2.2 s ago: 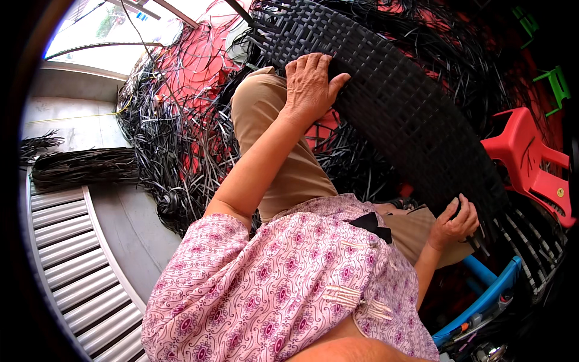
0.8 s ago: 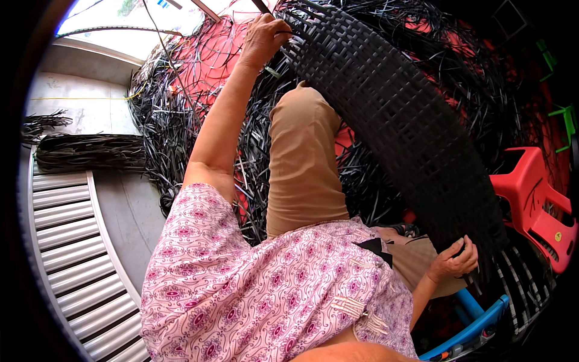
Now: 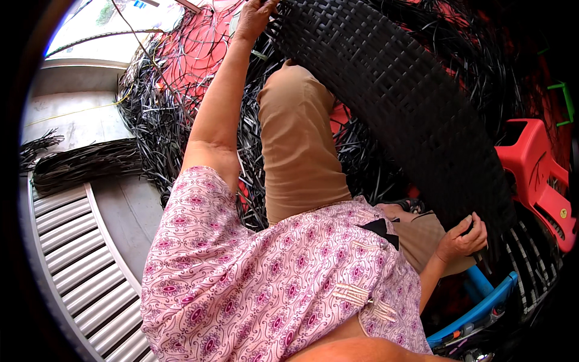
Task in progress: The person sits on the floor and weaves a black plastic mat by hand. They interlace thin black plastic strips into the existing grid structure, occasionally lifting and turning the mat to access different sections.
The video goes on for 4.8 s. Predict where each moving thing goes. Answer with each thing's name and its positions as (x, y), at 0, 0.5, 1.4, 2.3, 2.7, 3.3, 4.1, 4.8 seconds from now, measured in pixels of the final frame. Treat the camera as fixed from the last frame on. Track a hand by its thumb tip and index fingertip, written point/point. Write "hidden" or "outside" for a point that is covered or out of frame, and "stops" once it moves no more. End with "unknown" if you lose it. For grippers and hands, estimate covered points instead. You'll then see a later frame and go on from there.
black woven plastic mat: (403, 95) (408, 96) (456, 165) (464, 166) (478, 161) stops
left hand: (272, 1)/(273, 2) (273, 4)/(258, 1) (372, 85)/(391, 78) (439, 205)/(476, 211) (450, 200)/(487, 204) stops
right hand: (473, 216)/(476, 213) (473, 216)/(476, 213) (480, 256)/(482, 259) (479, 246)/(478, 243) (491, 236)/(487, 234) (491, 228)/(486, 231) (498, 230)/(491, 234) (496, 231)/(492, 235)

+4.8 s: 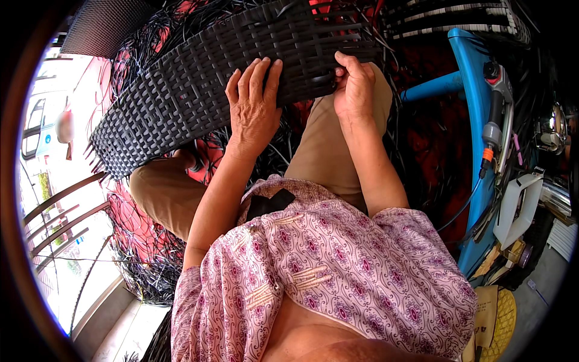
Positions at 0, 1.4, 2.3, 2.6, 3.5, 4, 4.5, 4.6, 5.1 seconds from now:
black woven plastic mat: (208, 80) (208, 90) (203, 92) (198, 99) (204, 99) (192, 96) (187, 101) (176, 108) (227, 82)
left hand: (273, 107)/(280, 62) (281, 101)/(281, 67) (279, 100)/(284, 67) (301, 108)/(282, 63) (310, 91)/(297, 59) (310, 102)/(297, 67) (255, 103)/(233, 86) (254, 104)/(233, 86) (222, 107)/(207, 96)
right hand: (340, 52)/(344, 58) (329, 35)/(336, 31) (330, 36)/(342, 26) (329, 48)/(340, 31) (334, 60)/(341, 48) (356, 51)/(355, 45) (392, 55)/(391, 51) (413, 58)/(410, 54) (433, 105)/(428, 103)

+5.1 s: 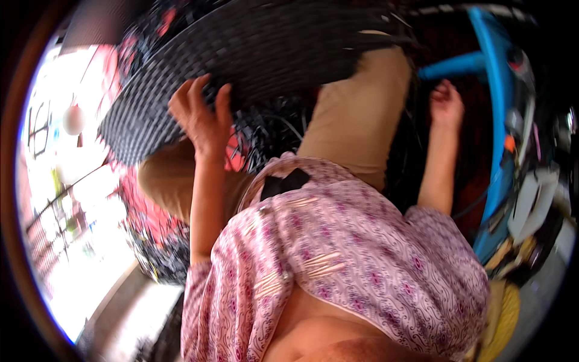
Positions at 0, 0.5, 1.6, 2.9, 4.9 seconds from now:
black woven plastic mat: (231, 59) (217, 52) (208, 72) (221, 60) (218, 61)
left hand: (227, 85)/(210, 74) (297, 71)/(283, 45) (315, 97)/(276, 58) (309, 82)/(285, 46) (313, 154)/(304, 156)
right hand: (452, 85)/(447, 83) (414, 113)/(413, 111) (342, 37)/(345, 36) (497, 42)/(478, 28) (410, 165)/(412, 171)

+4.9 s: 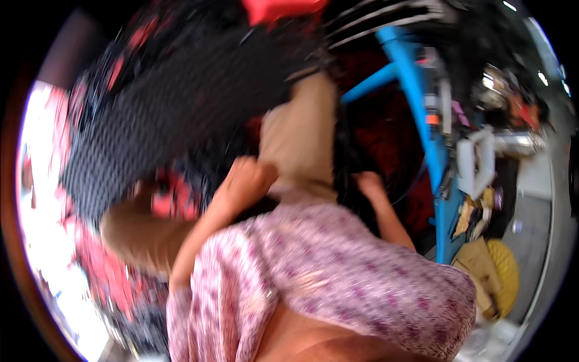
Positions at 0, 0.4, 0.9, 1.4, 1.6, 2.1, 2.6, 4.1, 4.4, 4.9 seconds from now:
thin black plastic strip: hidden hidden (290, 149) (296, 151) (300, 144) (286, 145) (283, 142) (275, 141) (276, 139) (283, 135)
left hand: (270, 177)/(262, 181) (294, 165)/(293, 164) (236, 142)/(238, 143) (208, 134)/(205, 135) (249, 143)/(246, 146) (281, 149)/(277, 149) (277, 140)/(273, 142) (270, 133)/(266, 143) (270, 133)/(266, 143) (237, 135)/(242, 146)
right hand: (353, 175)/(357, 180) (288, 172)/(289, 149) (318, 156)/(314, 154) (340, 161)/(338, 158) (334, 135)/(334, 119) (287, 150)/(283, 134) (290, 145)/(286, 144) (284, 143)/(279, 147) (285, 141)/(283, 142) (287, 135)/(284, 139)

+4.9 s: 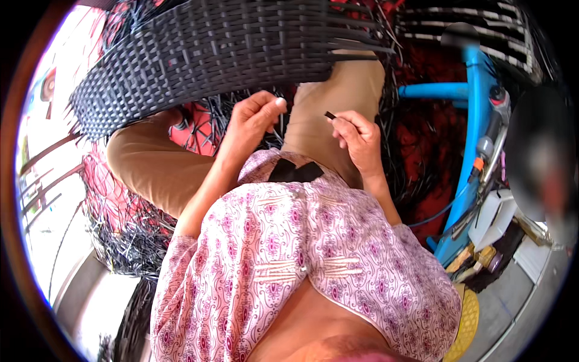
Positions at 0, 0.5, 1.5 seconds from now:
black woven plastic mat: (213, 50) (213, 50) (205, 62)
thin black plastic strip: (331, 117) (331, 116) (323, 104)
left hand: (281, 101)/(282, 113) (301, 106)/(304, 114) (246, 85)/(258, 93)
right hand: (336, 120)/(331, 122) (336, 119)/(331, 119) (329, 109)/(328, 106)

